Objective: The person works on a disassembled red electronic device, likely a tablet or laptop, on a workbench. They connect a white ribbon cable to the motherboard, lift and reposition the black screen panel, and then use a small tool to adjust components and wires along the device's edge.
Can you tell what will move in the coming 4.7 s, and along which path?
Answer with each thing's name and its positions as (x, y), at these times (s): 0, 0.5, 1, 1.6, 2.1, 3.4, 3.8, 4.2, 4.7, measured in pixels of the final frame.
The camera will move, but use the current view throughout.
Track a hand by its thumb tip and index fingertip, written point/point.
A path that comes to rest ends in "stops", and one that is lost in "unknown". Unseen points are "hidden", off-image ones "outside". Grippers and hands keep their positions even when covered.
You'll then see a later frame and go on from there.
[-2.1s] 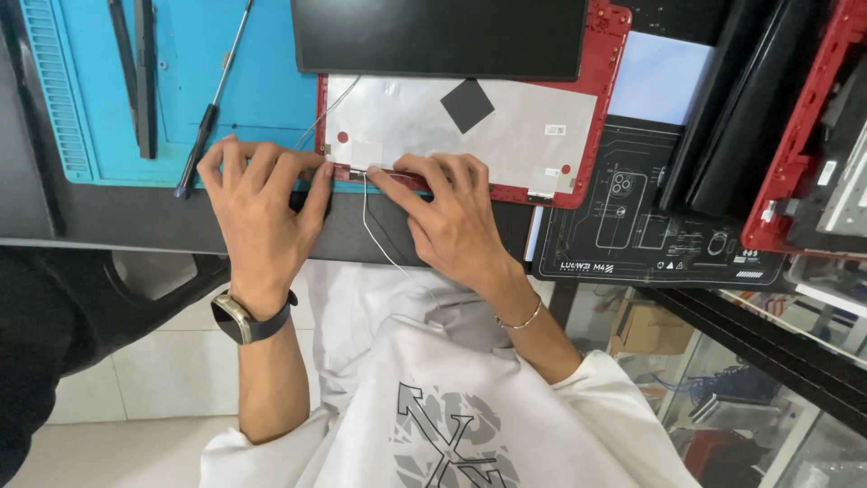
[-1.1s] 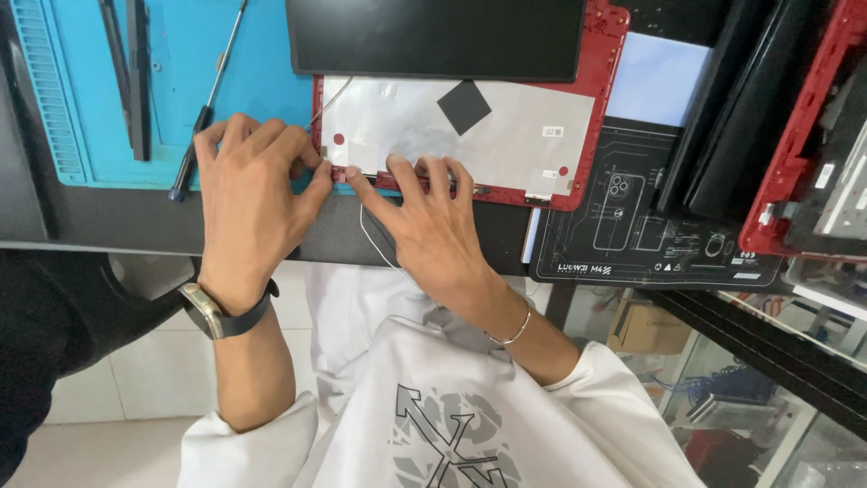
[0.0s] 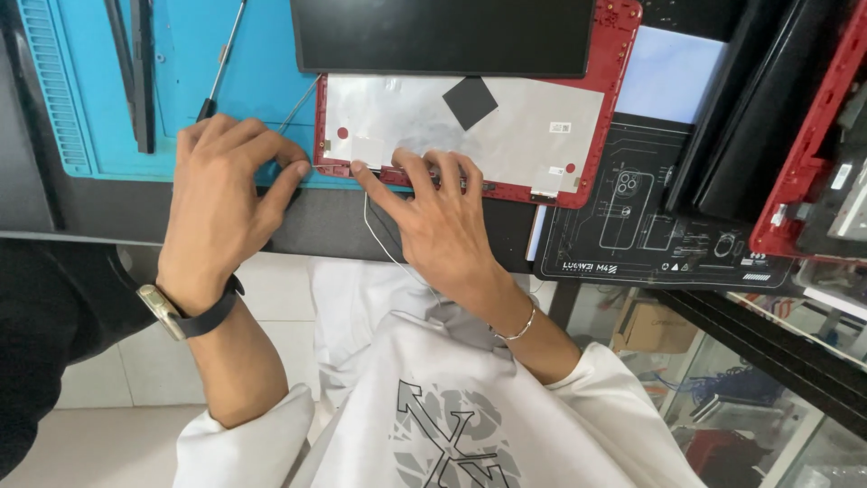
black LCD screen panel: (442, 33) (442, 33) (442, 33) (439, 29) (435, 31) (665, 52) (627, 42) (492, 29) (501, 32)
thin gray antenna wire: (286, 125) (284, 124) (280, 101) hidden hidden (404, 103) (396, 88) (373, 89) (361, 94)
left hand: (303, 167)/(299, 164) (304, 164)/(295, 163) (284, 125)/(267, 86) (289, 59)/(270, 6) (311, 30)/outside (390, 138)/(388, 115) (376, 127)/(369, 122) (364, 124)/(354, 110) (338, 124)/(330, 124)
right hand: (414, 206)/(357, 166) (412, 204)/(361, 166) (575, 140)/(569, 112) (589, 29)/(611, 26) (576, 39)/(604, 34) (720, 23)/(702, 14) (695, 18)/outside (655, 15)/(646, 2) (652, 10)/outside

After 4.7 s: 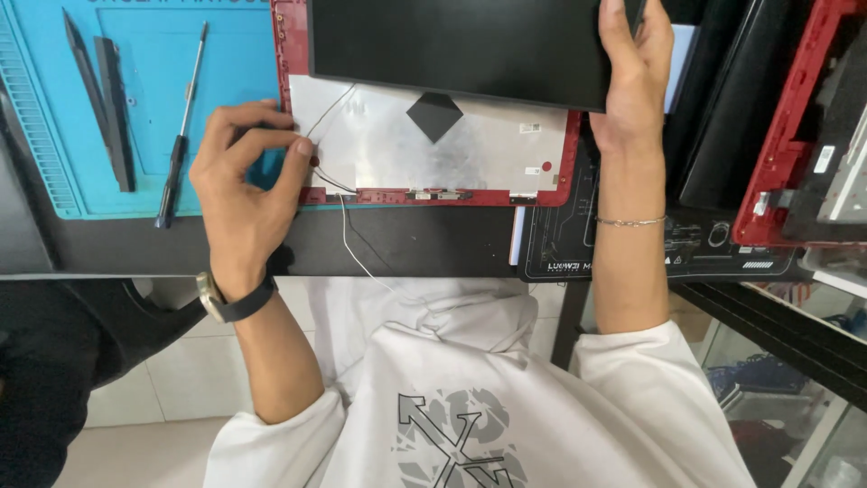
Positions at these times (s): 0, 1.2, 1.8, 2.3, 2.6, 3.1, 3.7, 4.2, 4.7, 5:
black LCD screen panel: (463, 38) (516, 36) (499, 41) (372, 53) (397, 69) (429, 118) (473, 166) (470, 171) (462, 169) (460, 175)
thin gray antenna wire: (327, 113) (321, 110) (307, 99) (302, 116) (306, 110) (314, 99) (325, 84) (355, 52) (348, 14) (300, 81)
left hand: (306, 145)/(298, 145) (289, 169)/(272, 175) (280, 158)/(267, 154) (315, 104)/(308, 86) (301, 116)/(281, 106) (166, 88)/(262, 95) (326, 113)/(333, 106) (335, 66)/(329, 67) (330, 23)/(308, 25) (327, 14)/(309, 10)
right hand: (614, 2)/outside (611, 10)/outside (582, 23)/outside (580, 32)/(545, 11) (609, 15)/outside (585, 52)/(558, 14) (601, 115)/(585, 134) (602, 137)/(597, 163) (589, 140)/(612, 134) (425, 68)/(431, 22)

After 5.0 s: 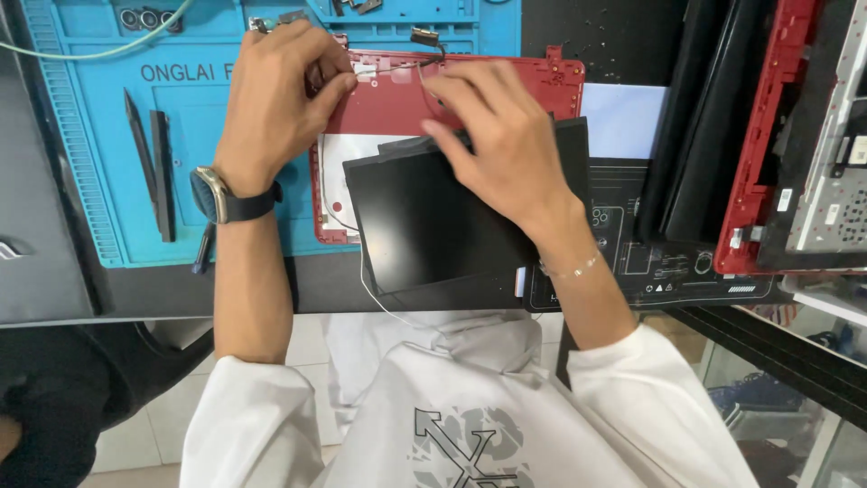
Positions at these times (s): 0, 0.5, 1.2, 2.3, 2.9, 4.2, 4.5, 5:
thin gray antenna wire: (322, 136) (323, 140) (374, 79) (331, 135) (322, 134) (317, 129) (318, 132) (309, 92)
display cable with connector: (425, 81) (445, 59) (465, 37) (467, 45) hidden (434, 97) stops
left hand: (347, 82)/(333, 80) (352, 93)/(338, 84) (374, 88)/(366, 69) (352, 50)/(354, 51) (366, 68)/(363, 56) (295, 48)/(294, 44) (296, 51)/(295, 46) (293, 20)/(294, 43)
right hand: (430, 125)/(435, 90) (397, 70)/(399, 65) (430, 57)/(429, 45) (447, 58)/(450, 44) (407, 77)/(408, 57) (374, 126)/(372, 103) (355, 206)/(336, 168) (374, 217)/(343, 159)

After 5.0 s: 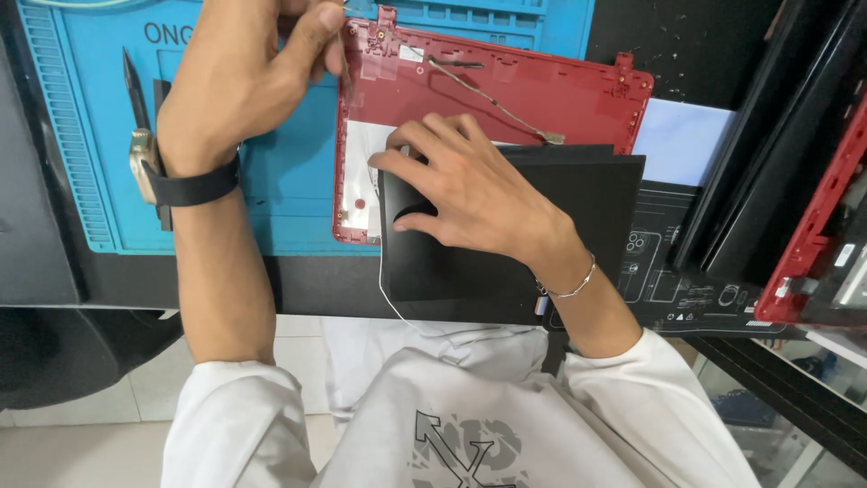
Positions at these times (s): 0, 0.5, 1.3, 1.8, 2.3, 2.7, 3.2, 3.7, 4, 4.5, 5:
thin gray antenna wire: (347, 88) (353, 122) (350, 130) (354, 129) (345, 126) stops
left hand: (336, 3)/(333, 28) (331, 23)/(323, 14) (347, 31)/(338, 19) (329, 28)/(325, 24) (350, 35)/(341, 26) (338, 38)/(334, 24) (338, 54)/(342, 30) (356, 31)/(353, 10) (342, 23)/(344, 16) (345, 25)/(338, 23) (321, 2)/(311, 5)
right hand: (405, 228)/(378, 164) (392, 221)/(380, 167) (378, 191)/(355, 140) (378, 193)/(354, 137) (371, 197)/(350, 141) stops

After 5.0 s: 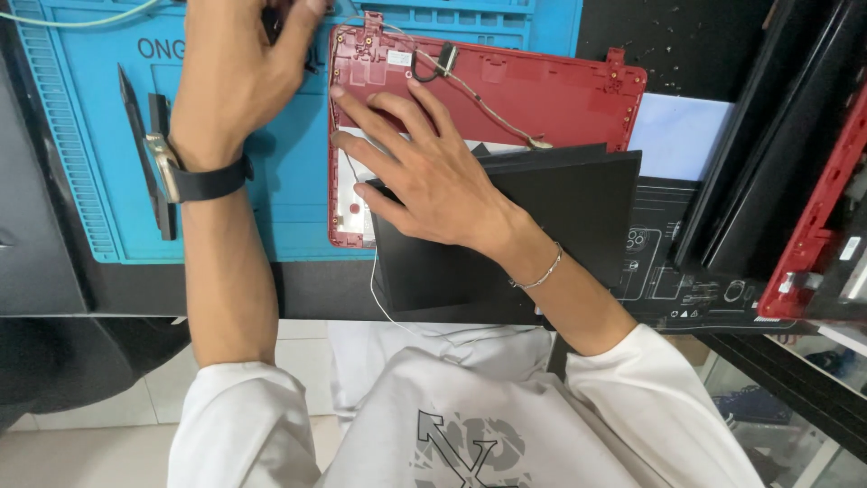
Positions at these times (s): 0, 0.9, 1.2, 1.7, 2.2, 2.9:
black LCD screen panel: (503, 230) (503, 230) (503, 230) (503, 230) (503, 230) (498, 211)
thin gray antenna wire: (336, 125) (343, 129) (340, 129) (348, 134) (327, 165) (327, 165)
display cable with connector: (480, 102) (480, 102) (480, 102) (480, 102) (480, 102) (475, 83)
left hand: (310, 1)/(299, 4) (318, 33)/(322, 23) (327, 30)/(323, 24) (325, 30)/(322, 26) (172, 17)/(204, 15) (411, 277)/(406, 244)
right hand: (361, 190)/(340, 138) (380, 159)/(353, 124) (375, 163)/(350, 133) (376, 166)/(359, 136) (375, 173)/(386, 163) (508, 111)/(517, 91)

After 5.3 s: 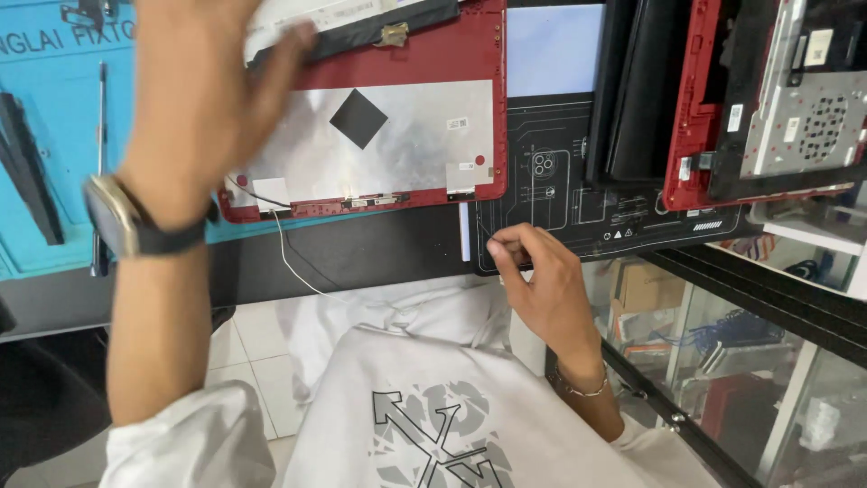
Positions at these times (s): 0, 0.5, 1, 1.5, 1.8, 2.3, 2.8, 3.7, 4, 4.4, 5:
black LCD screen panel: (339, 16) outside stops
thin black antenna wire: (485, 228) (522, 194) (481, 177) (478, 176) (475, 172) (469, 199) (465, 203) (476, 202) (468, 208) (460, 208) (479, 195)
left hand: (288, 44)/(278, 7) (440, 210)/(458, 183) (436, 212)/(462, 177) (437, 212)/(464, 179) (437, 215)/(463, 181) (436, 216)/(465, 181) (437, 226)/(464, 189) (428, 214)/(455, 176) (430, 214)/(455, 178) (426, 220)/(461, 189) (440, 224)/(465, 194)
right hand: (491, 246)/(499, 241) (533, 189)/(541, 192) (495, 169)/(511, 169) (486, 173)/(494, 173) (484, 164)/(495, 165) (475, 215)/(478, 202) (475, 216)/(471, 204) (489, 208)/(491, 201) (482, 215)/(482, 209) (466, 223)/(467, 213) (487, 199)/(494, 191)

